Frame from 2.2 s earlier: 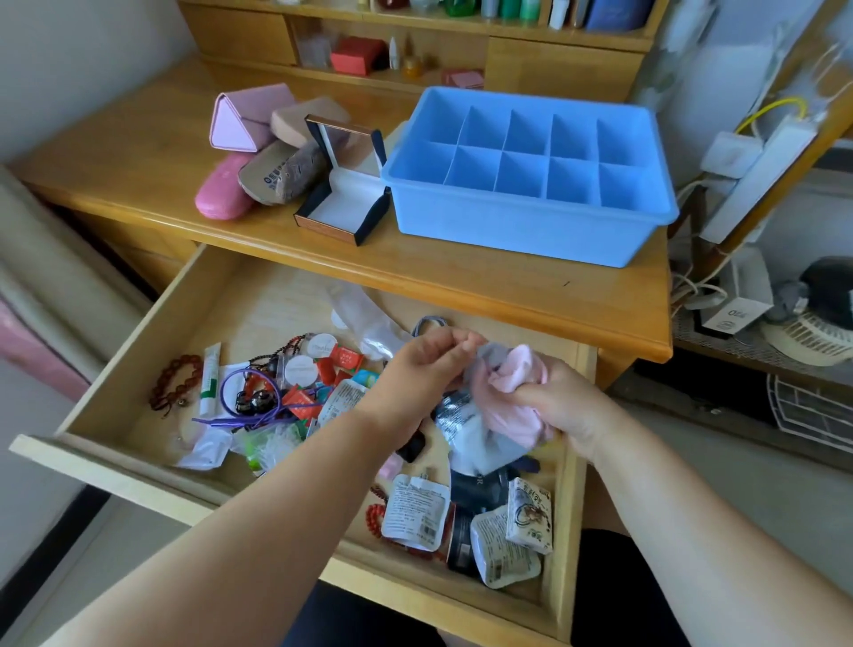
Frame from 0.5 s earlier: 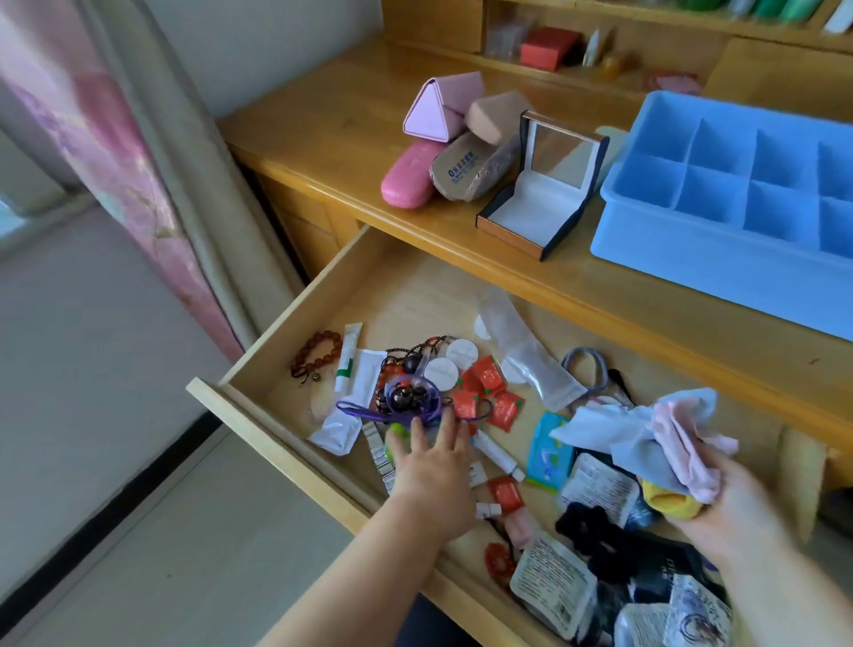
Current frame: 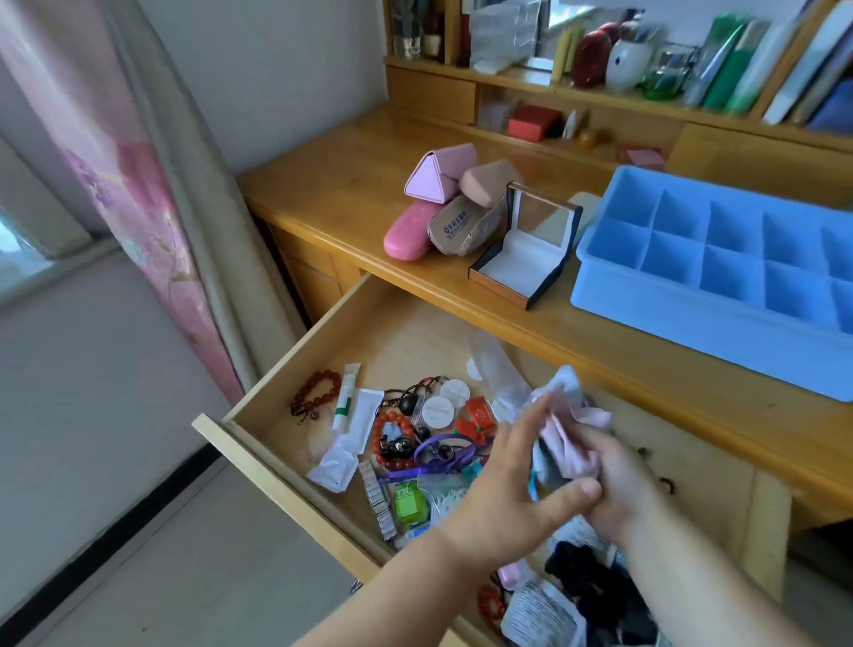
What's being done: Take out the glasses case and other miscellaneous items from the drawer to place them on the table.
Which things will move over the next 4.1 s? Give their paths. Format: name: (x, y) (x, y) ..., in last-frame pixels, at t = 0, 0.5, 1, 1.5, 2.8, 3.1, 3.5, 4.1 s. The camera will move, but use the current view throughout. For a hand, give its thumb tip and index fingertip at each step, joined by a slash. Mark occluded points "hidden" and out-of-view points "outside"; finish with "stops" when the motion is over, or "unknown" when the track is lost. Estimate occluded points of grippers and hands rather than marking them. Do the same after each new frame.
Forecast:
bunch of pink, blue and yellow cloths: (562, 430) (400, 369) (309, 375) (322, 379) (470, 219) stops
light blue cleaning cloth: hidden hidden hidden (441, 383) (444, 187) stops
translucent plastic sleeve: (498, 374) (498, 374) (498, 374) (498, 374) (498, 374) (498, 374) (498, 374) (513, 411)
left hand: (594, 487)/(557, 397) (405, 392)/(414, 376) (319, 378)/(320, 366) (336, 386)/(331, 366) (446, 286)/(451, 266) (460, 532)/(463, 469) (445, 448)/(462, 444) (486, 431)/(500, 402)

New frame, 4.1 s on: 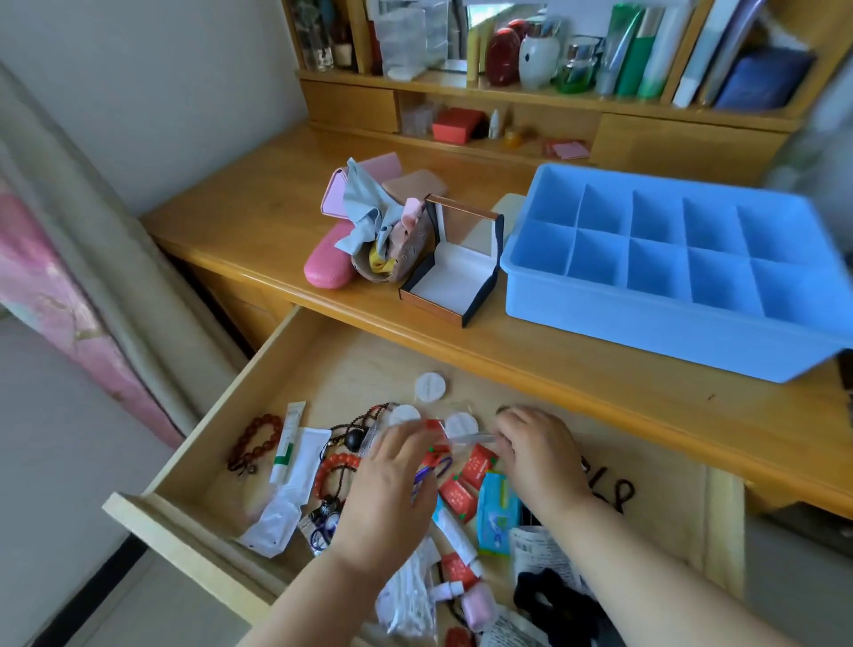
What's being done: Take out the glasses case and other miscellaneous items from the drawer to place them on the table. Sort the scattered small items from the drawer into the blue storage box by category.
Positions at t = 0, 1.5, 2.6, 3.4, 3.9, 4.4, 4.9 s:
translucent plastic sleeve: (460, 438) (821, 302) (845, 371) (845, 371) hidden hidden hidden
blue divided storage box: (673, 264) (641, 303) (721, 331) stops
long white plastic wrapper: (287, 496) (287, 496) (304, 456) (548, 527) outside (822, 357) (834, 366)
silver metal watch band: (327, 558) (327, 558) (327, 558) (327, 558) (327, 558) (327, 558) (338, 577)
left hand: (430, 468)/(443, 432) (641, 376)/(651, 367) (276, 497)/(282, 484) (541, 516)/(566, 521) (504, 497)/(520, 488) (422, 526)/(446, 515) (314, 516)/(321, 494)
right hand: (499, 439)/(497, 441) (847, 328)/(835, 318) (505, 557)/(495, 525) (570, 492)/(542, 501) outside (841, 359)/outside (813, 347)/(833, 347)

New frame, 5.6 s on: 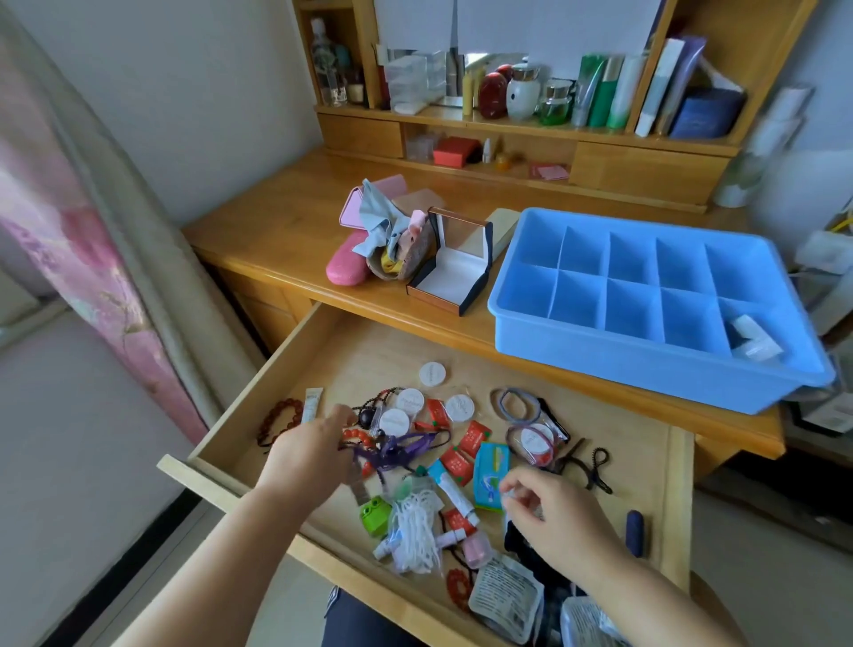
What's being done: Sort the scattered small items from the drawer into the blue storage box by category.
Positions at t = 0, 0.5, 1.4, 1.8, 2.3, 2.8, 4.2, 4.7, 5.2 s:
silver metal watch band: (357, 483) (506, 475) (738, 320) hidden hidden hidden hidden hidden hidden
purple cord: (397, 451) (465, 465) (463, 474) (460, 465) (519, 421) (540, 412) (560, 492) (535, 416) (575, 460)
left hand: (345, 448)/(350, 416) (422, 439)/(430, 444) (408, 481)/(424, 480) (430, 448)/(447, 451) (464, 328)/(484, 326) (552, 466)/(538, 468) (512, 293)/(521, 296) (368, 333)/(374, 340) (609, 498)/(564, 367)
right hand: (504, 497)/(499, 495) (509, 478)/(498, 468) (732, 341)/(723, 332) (645, 363)/(639, 355) (505, 416)/(496, 429) (541, 407)/(518, 403) (544, 474)/(554, 491) (567, 438)/(557, 463) (569, 413)/(540, 389)

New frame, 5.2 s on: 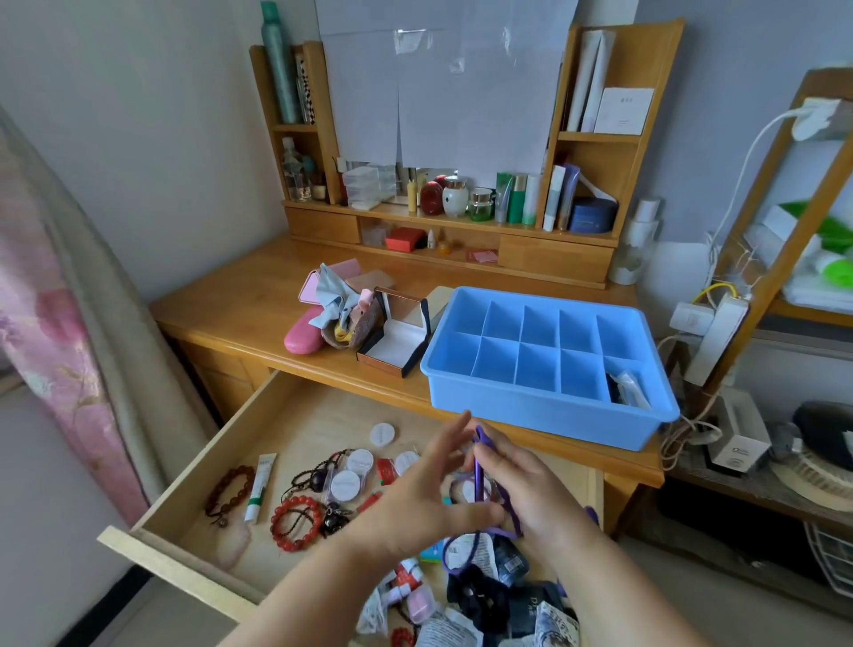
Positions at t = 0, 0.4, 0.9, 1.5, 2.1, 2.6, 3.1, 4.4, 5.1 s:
purple cord: (480, 487) (497, 472) (471, 469) (463, 454) (482, 453) (570, 375) (575, 381) stops
left hand: (503, 515)/(473, 412) (515, 524)/(498, 474) (458, 474)/(457, 491) (451, 427)/(471, 447) (460, 436)/(487, 444) (442, 506)/(455, 510) (417, 545)/(423, 548) (373, 551)/(389, 543) (386, 541)/(406, 527)
right hand: (473, 448)/(455, 431) (518, 419)/(488, 422) (503, 451)/(497, 468) (446, 463)/(449, 423) (489, 454)/(461, 451) (588, 369)/(589, 372) (595, 360)/(587, 361) (545, 398)/(556, 373) (522, 466)/(522, 447)

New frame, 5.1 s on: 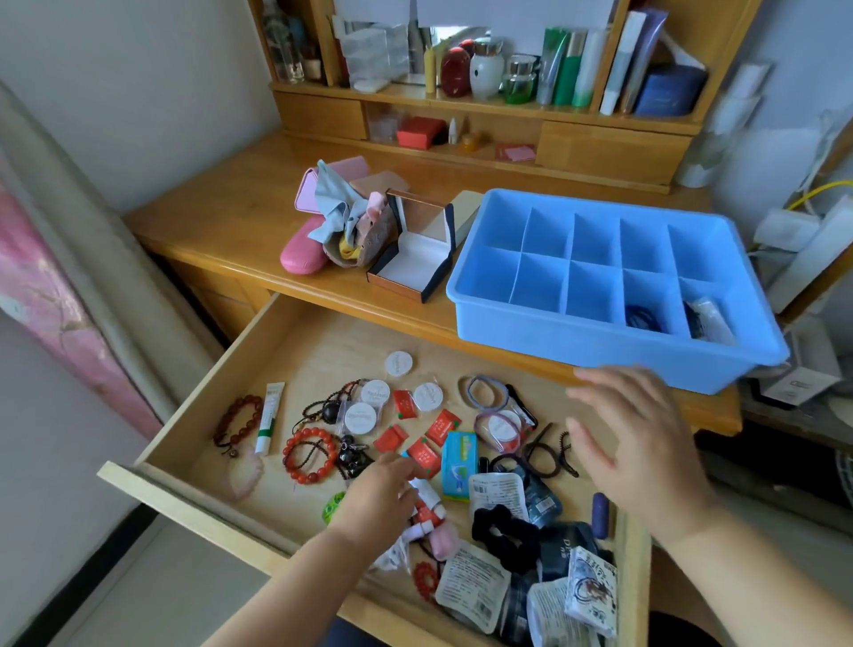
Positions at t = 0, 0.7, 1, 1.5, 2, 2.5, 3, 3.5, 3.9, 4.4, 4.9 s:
white and blue tube: (426, 495) (453, 441) (603, 288) (591, 299) (583, 307) (583, 307) (583, 307) (583, 307) (583, 307) hidden hidden
small white tube: (417, 531) (417, 531) (417, 531) (437, 496) (457, 459) (615, 286) hidden hidden hidden hidden hidden
white tube with green band: (268, 418) (268, 418) (268, 418) (268, 418) (268, 418) (268, 418) (270, 405) (441, 431) (630, 273) (585, 308) (585, 308)
small pink plastic case: (444, 539) (444, 539) (444, 539) (444, 539) (444, 539) (444, 539) (444, 539) (444, 539) (444, 539) (428, 523) (412, 508)
black scrunchie: (505, 536) (505, 536) (505, 536) (505, 536) (505, 536) (505, 536) (505, 536) (505, 536) (505, 536) (505, 536) (439, 498)
white printed blister pack: (496, 494) (496, 494) (496, 494) (496, 494) (496, 494) (496, 494) (496, 494) (496, 494) (496, 494) (496, 494) (478, 500)
bag of white floss picks: (382, 532) (382, 532) (382, 532) (382, 532) (382, 532) (382, 532) (382, 532) (382, 532) (382, 532) (384, 541) (386, 552)
left hand: (407, 481)/(428, 467) (459, 452)/(472, 455) (430, 471)/(441, 462) (414, 513)/(423, 506) (462, 461)/(459, 464) (369, 464)/(377, 453) (275, 425)/(265, 414) (403, 459)/(417, 440) (359, 453)/(367, 438) (447, 534)/(463, 507) (407, 489)/(417, 471)
right hand: (574, 415)/(573, 392) (487, 460)/(477, 445) (627, 299)/(615, 299) (579, 297)/(592, 321) (473, 493)/(467, 454) (627, 284)/(623, 283) (524, 384)/(529, 359) (446, 426)/(446, 407) (643, 257)/(613, 256) (539, 423)/(534, 408) (512, 549)/(487, 513)

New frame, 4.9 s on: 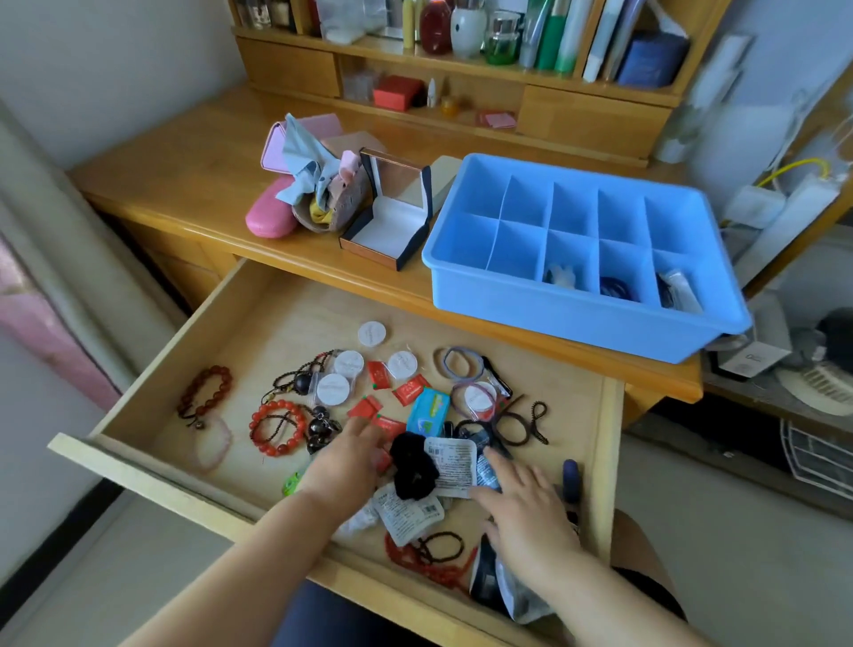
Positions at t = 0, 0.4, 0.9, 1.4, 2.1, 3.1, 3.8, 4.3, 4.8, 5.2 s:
small pink plastic case: (385, 476) (374, 464) (423, 441) (642, 245) (608, 283) (608, 283) hidden hidden hidden hidden
small green plastic case: (293, 483) (293, 483) (293, 483) (293, 483) (293, 483) (389, 428) (529, 345) (615, 293) (615, 293) hidden
white printed blister pack: (450, 466) (455, 491) stops
bag of white floss picks: (357, 518) (350, 500) (350, 500) (350, 500) (350, 500) (350, 500) (350, 500) (350, 500) (350, 500) (360, 522)
left hand: (380, 457)/(390, 440) (369, 462)/(382, 435) (429, 457)/(435, 429) (362, 444)/(363, 417) (329, 438)/(311, 422) (392, 433)/(396, 418) (295, 418)/(302, 406) (306, 411)/(316, 399) (309, 426)/(330, 419) (403, 480)/(410, 432)
right hand: (482, 512)/(459, 479) (496, 488)/(499, 462) (459, 451)/(458, 426) (639, 239)/(645, 224) (464, 469)/(448, 441) (407, 438)/(407, 412) (589, 258)/(596, 282) (486, 449)/(485, 415) (488, 506)/(481, 476) (495, 466)/(483, 419)

